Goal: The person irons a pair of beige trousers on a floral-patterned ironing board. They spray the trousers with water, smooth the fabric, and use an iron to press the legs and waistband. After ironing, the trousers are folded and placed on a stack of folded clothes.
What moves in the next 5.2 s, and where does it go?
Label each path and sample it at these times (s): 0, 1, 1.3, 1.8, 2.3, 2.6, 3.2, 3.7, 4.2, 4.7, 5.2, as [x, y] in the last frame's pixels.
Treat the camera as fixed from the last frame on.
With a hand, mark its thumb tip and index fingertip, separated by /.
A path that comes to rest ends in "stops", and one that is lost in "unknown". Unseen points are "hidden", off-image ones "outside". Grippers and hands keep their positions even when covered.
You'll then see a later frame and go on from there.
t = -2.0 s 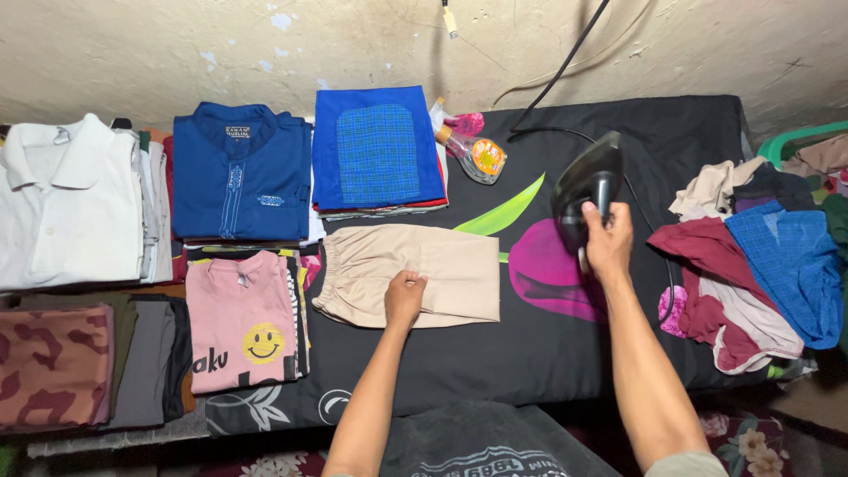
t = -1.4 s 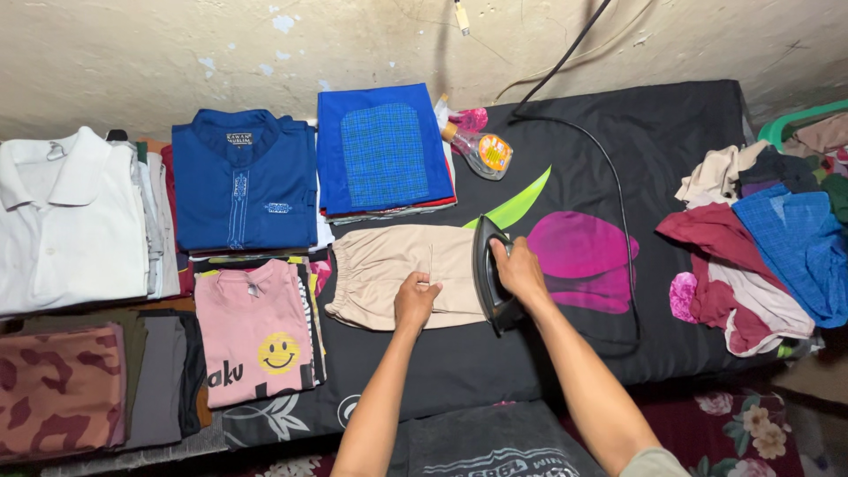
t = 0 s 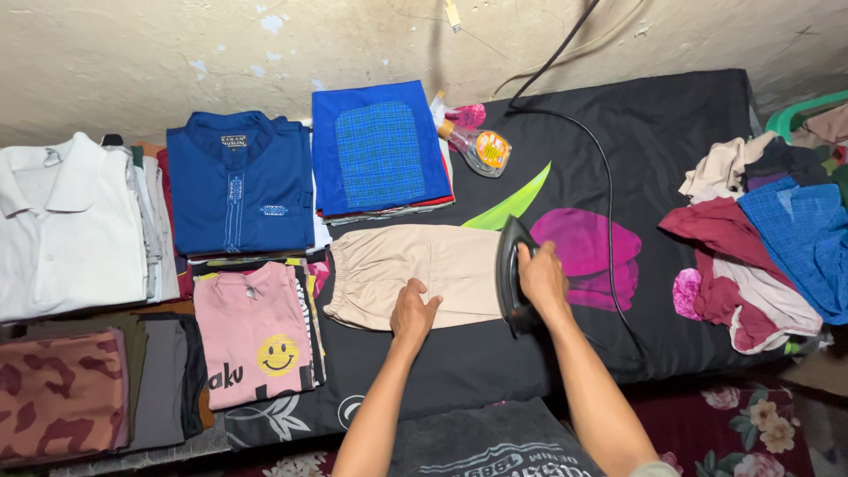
black clothes iron: [517, 274] [586, 316] [579, 307] [536, 299] [554, 228] [562, 262] [571, 260] [570, 260] [570, 260] [570, 260] [491, 293]
beige trousers: [416, 276] [443, 274] [442, 274] [434, 272] [436, 272] [436, 274] [412, 303] [406, 308] stops
left hand: [439, 298]/[419, 289] [528, 275]/[520, 267] [427, 286]/[433, 284] [403, 276]/[406, 263] [408, 281]/[389, 266] [423, 294]/[401, 288] [387, 322]/[372, 307] [457, 346]/[440, 304] [456, 351]/[445, 308] [393, 311]/[359, 290] [380, 318]/[373, 306]
right hand: [521, 245]/[543, 251] [601, 295]/[615, 306] [593, 289]/[607, 299] [548, 280]/[561, 295] [571, 240]/[575, 242] [558, 288]/[569, 286] [548, 296]/[585, 295] [456, 270]/[460, 248] [453, 261]/[448, 241] [543, 286]/[566, 291] [493, 278]/[516, 287]

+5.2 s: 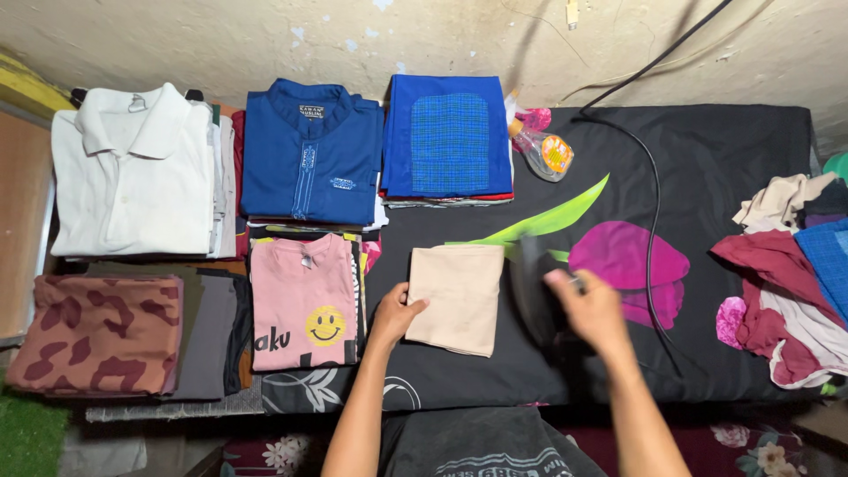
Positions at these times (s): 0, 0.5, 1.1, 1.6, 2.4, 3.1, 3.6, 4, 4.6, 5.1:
black clothes iron: [543, 291] [465, 286] [511, 280] [485, 324] [539, 325] [605, 266] stops
beige trousers: [454, 299] [454, 299] [454, 299] [454, 299] [454, 299] [454, 299] [451, 299] [432, 297] [440, 224] [448, 142]
left hand: [425, 301]/[418, 288] [417, 310]/[409, 292] [418, 307]/[411, 292] [412, 282]/[406, 284] [414, 281]/[392, 261] [489, 301]/[475, 266] [434, 315]/[410, 306] [414, 301]/[412, 276] [407, 216]/[397, 178] [407, 171]/[403, 173]
right hand: [554, 276]/[572, 288] [453, 283]/[476, 274] [501, 276]/[518, 261] [476, 340]/[490, 321] [538, 338]/[550, 317] [599, 299]/[613, 293] [568, 331]/[589, 347] [454, 273]/[465, 234] [470, 226]/[481, 218] [488, 158]/[487, 146]

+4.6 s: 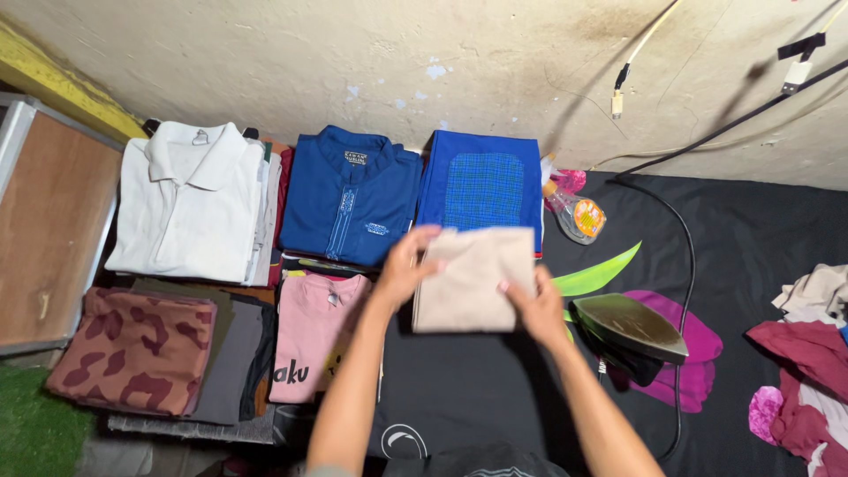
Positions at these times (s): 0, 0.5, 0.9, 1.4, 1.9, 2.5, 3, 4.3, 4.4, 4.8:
black clothes iron: [628, 337] [628, 337] [628, 337] [628, 337] [709, 263] [748, 229] stops
beige trousers: [473, 280] [487, 199] [499, 198] stops
maroon shirt with pale pink sleeves: [808, 391] [808, 391] [808, 391] [808, 391] [808, 391] [808, 391] [808, 391] [678, 415] [676, 409] [677, 321]
left hand: [442, 268]/[437, 231] [446, 223]/[441, 224] [436, 231]/[425, 216] [518, 348]/[503, 308] [564, 377]/[534, 306] [561, 376]/[531, 306] [684, 436]/[684, 361] [668, 411]/[681, 386] [661, 414]/[673, 399] [626, 332]/[640, 310]
right hand: [502, 285]/[514, 277] [524, 217]/[524, 205] [515, 254]/[536, 236] [613, 368]/[626, 362] [705, 282]/[709, 275] [690, 285]/[715, 276] [757, 420]/[774, 413] [677, 448]/[672, 432] [698, 432]/[704, 423] [718, 395]/[752, 365]

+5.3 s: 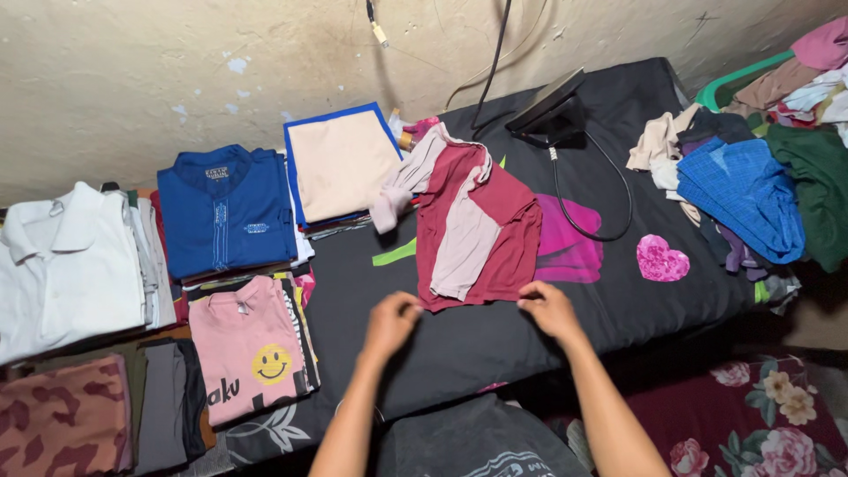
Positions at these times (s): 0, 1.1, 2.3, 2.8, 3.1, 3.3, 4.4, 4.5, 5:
maroon shirt with pale pink sleeves: [474, 228] [504, 258] [593, 240] [537, 296] [548, 280] [539, 294] [515, 288] [516, 303] [410, 293]
left hand: [416, 310]/[414, 302] [565, 333]/[561, 327] [503, 287]/[515, 280] [551, 362]/[579, 343] [523, 346]/[537, 308] [555, 397]/[574, 374] [483, 337]/[480, 327] [496, 364]/[489, 357] [363, 256]/[352, 260]
right hand: [521, 302]/[525, 288] [525, 283]/[516, 271] [581, 233]/[570, 220] [518, 276]/[506, 263] [523, 242]/[508, 227] [504, 252]/[491, 239] [467, 257]/[461, 246] [461, 252]/[455, 241] [442, 300]/[432, 291]

